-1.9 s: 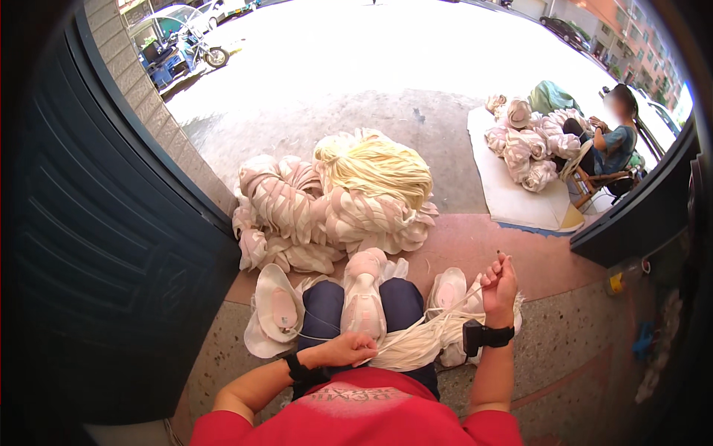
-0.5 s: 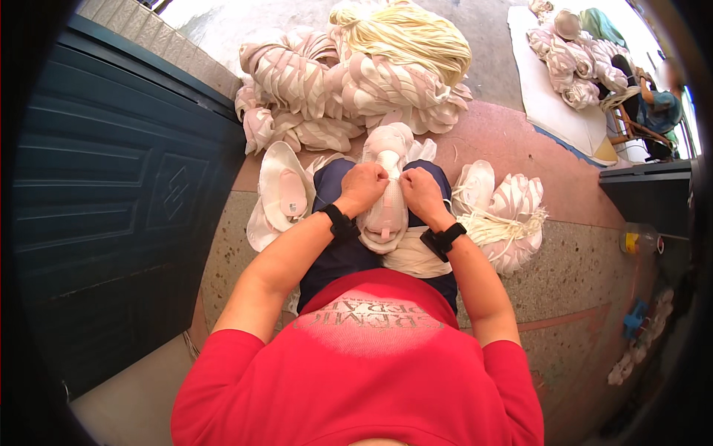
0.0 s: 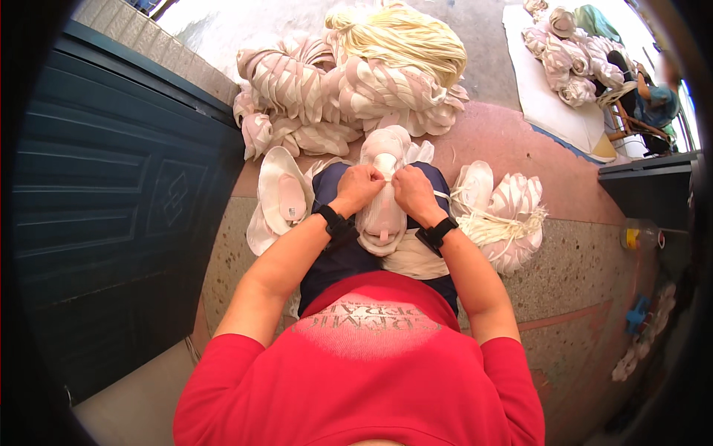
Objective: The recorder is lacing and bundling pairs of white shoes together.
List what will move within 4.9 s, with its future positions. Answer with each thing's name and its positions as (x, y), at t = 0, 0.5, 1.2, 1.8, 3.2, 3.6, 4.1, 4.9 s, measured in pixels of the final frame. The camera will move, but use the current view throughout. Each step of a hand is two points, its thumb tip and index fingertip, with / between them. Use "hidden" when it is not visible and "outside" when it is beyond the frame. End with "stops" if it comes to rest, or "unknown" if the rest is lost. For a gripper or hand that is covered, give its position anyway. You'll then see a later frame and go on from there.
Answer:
left hand: (384, 181)/(380, 180) (381, 179)/(377, 180) (381, 186)/(377, 179) (383, 179)/(381, 176) (340, 167)/(341, 164) (389, 183)/(389, 187) (390, 178)/(392, 180) (388, 192)/(381, 191)
right hand: (397, 181)/(399, 182) (389, 178)/(393, 181) (392, 179)/(387, 174) (390, 182)/(389, 177) (422, 201)/(419, 196) (406, 192)/(406, 191) (403, 182)/(401, 181) (399, 196)/(399, 192)

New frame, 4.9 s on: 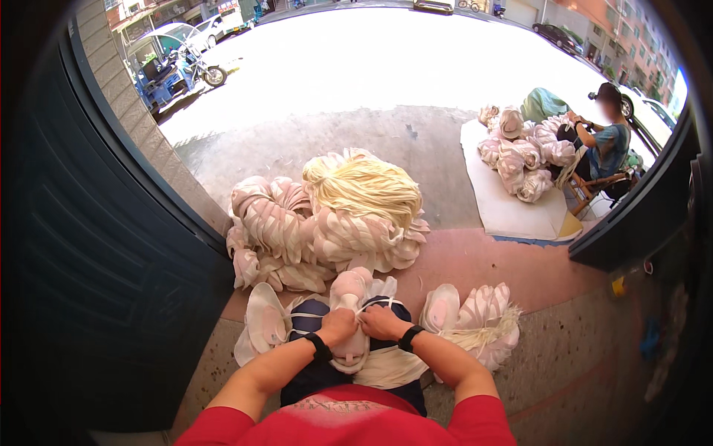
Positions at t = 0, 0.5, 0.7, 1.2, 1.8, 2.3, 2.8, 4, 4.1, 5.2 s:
white and pink shoe upper: (350, 323) (350, 322) (347, 327) (346, 324) (351, 326) (348, 326) (347, 323) (350, 324) (349, 325) (326, 327)
flat cream shoelace: (359, 313) (361, 313) (356, 319) (361, 316) (369, 326) (361, 320) (343, 310) (345, 318) (345, 319) (368, 303)
left hand: (355, 322)/(350, 322) (359, 323)/(353, 324) (354, 332)/(349, 334) (303, 316)/(305, 305) (356, 301)/(356, 293) (333, 316)/(335, 318) (335, 312)/(331, 317) (339, 323)/(337, 322) (338, 323)/(337, 321) (371, 313)/(368, 317)
right hand: (365, 325)/(366, 321) (363, 324)/(363, 320) (358, 334)/(358, 328) (611, 296)/(605, 296) (363, 347)/(376, 352) (409, 319)/(411, 315) (350, 314)/(348, 304) (346, 324)/(352, 325) (347, 324)/(351, 325) (375, 306)/(367, 310)

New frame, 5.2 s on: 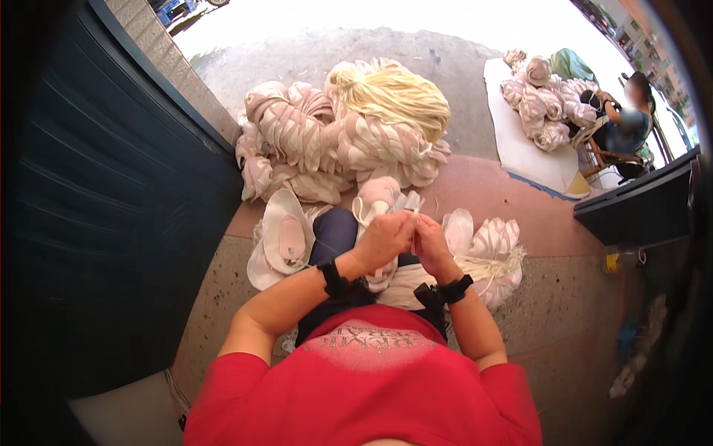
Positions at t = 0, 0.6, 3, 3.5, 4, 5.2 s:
white and pink shoe upper: (377, 229) (377, 229) (372, 244) stops
flat cream shoelace: (410, 214) (386, 225) (398, 207) (413, 182) (401, 230) (375, 229)
left hand: (417, 224)/(411, 228) (390, 234)/(385, 242) (373, 217)/(377, 216) (394, 219)/(394, 219) (175, 131)/(169, 143) (358, 225)/(356, 223)
right hand: (414, 219)/(405, 223) (394, 225)/(385, 224) unknown

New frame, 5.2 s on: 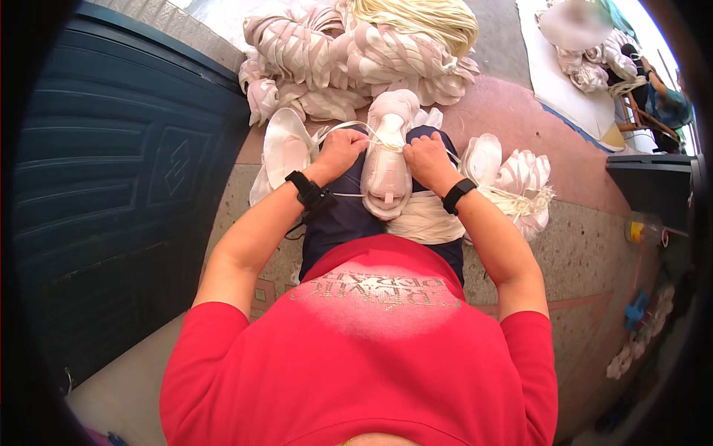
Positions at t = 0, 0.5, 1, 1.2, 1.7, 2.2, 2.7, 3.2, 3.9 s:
flat cream shoelace: (388, 146) (389, 147) (395, 147) (392, 149) (393, 149) (418, 148) (405, 125) (454, 151) (387, 147)
left hand: (367, 141)/(365, 139) (366, 149)/(363, 151) (374, 158)/(373, 154) (377, 156)/(369, 149) (376, 155)/(373, 151) (409, 149)/(418, 129) (405, 118)/(397, 103) (400, 141)/(402, 131) (378, 147)/(380, 139)

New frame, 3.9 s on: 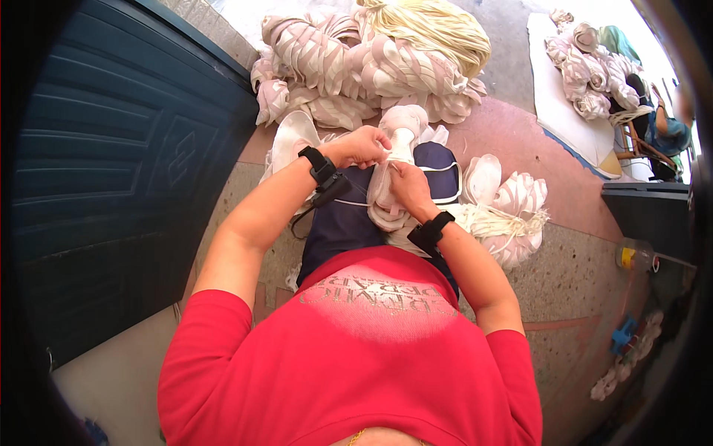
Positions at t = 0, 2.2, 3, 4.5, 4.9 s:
flat cream shoelace: (394, 159) (437, 102) (395, 161) (399, 169) (400, 168)
left hand: (386, 159)/(388, 151) (386, 93)/(390, 103) (356, 153)/(357, 162) (378, 179)/(376, 175) (382, 175)/(381, 170)

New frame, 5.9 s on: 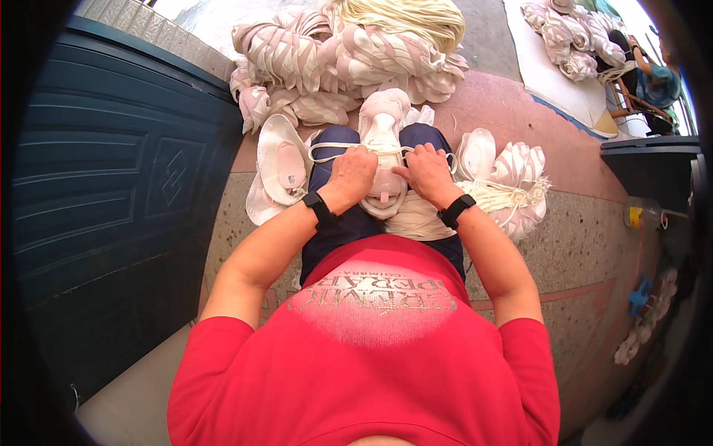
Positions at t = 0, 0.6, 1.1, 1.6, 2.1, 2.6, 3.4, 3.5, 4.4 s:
left hand: (367, 168)/(367, 164) (380, 168)/(378, 172) (382, 166)/(381, 168) (377, 165)/(382, 148) (381, 168)/(382, 145) (380, 167)/(386, 145) (385, 175)/(383, 169) (382, 180)/(380, 175) (379, 181)/(383, 173)
right hand: (404, 169)/(412, 164) (410, 165)/(410, 164) (407, 159)/(407, 159) (406, 164)/(406, 165) (393, 136)/(393, 133) (395, 167)/(394, 158) (411, 155)/(404, 149) (403, 162)/(397, 154) (396, 159)/(392, 145)

